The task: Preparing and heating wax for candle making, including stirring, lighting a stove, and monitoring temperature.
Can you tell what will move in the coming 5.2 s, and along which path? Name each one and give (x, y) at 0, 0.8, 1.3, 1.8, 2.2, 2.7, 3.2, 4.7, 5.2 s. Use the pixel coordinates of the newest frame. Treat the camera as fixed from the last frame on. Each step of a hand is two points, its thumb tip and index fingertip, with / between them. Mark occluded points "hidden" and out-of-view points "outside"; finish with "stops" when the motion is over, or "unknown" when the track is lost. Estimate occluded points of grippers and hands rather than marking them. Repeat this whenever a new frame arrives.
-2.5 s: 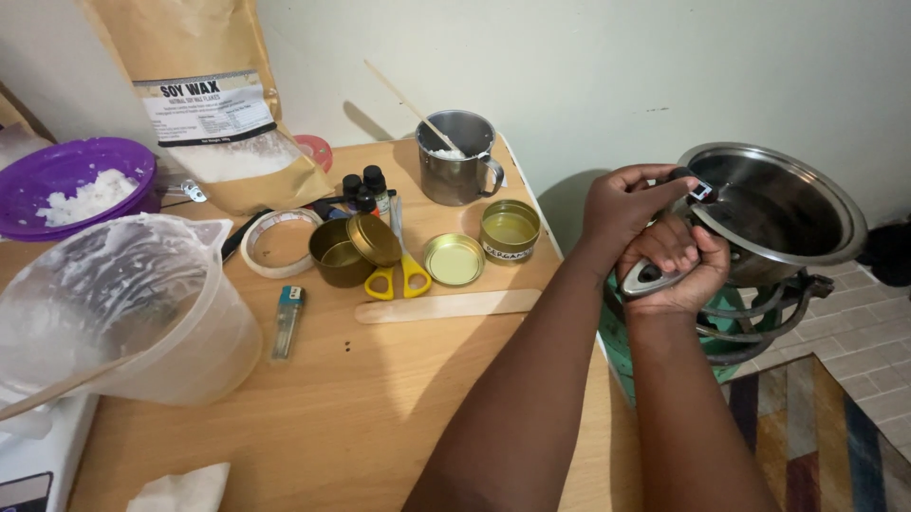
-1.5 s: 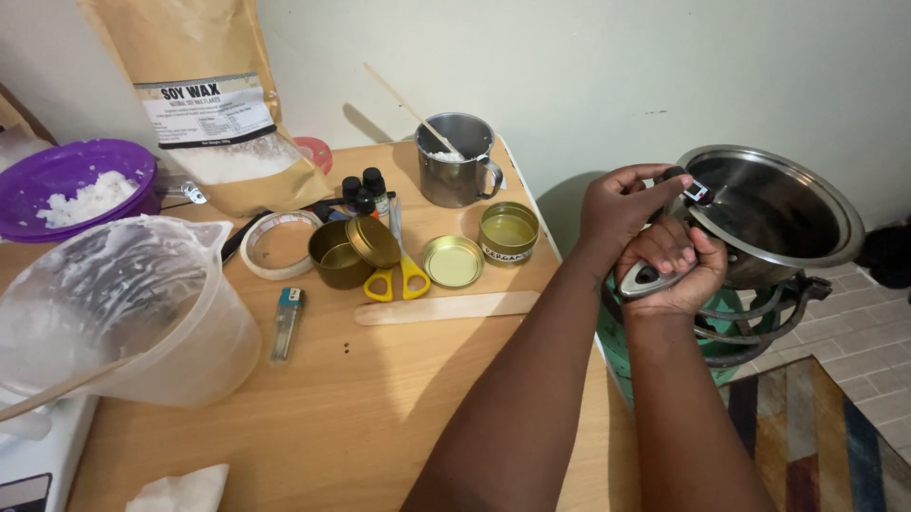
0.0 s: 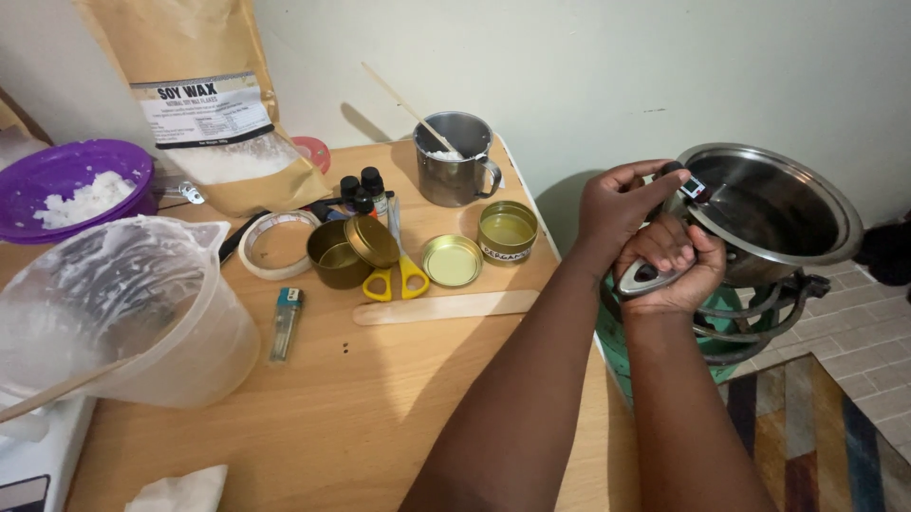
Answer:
left hand: (683, 181)/(670, 165) (682, 174)/(669, 158) (675, 174)/(652, 145) (685, 178)/(666, 156) stops

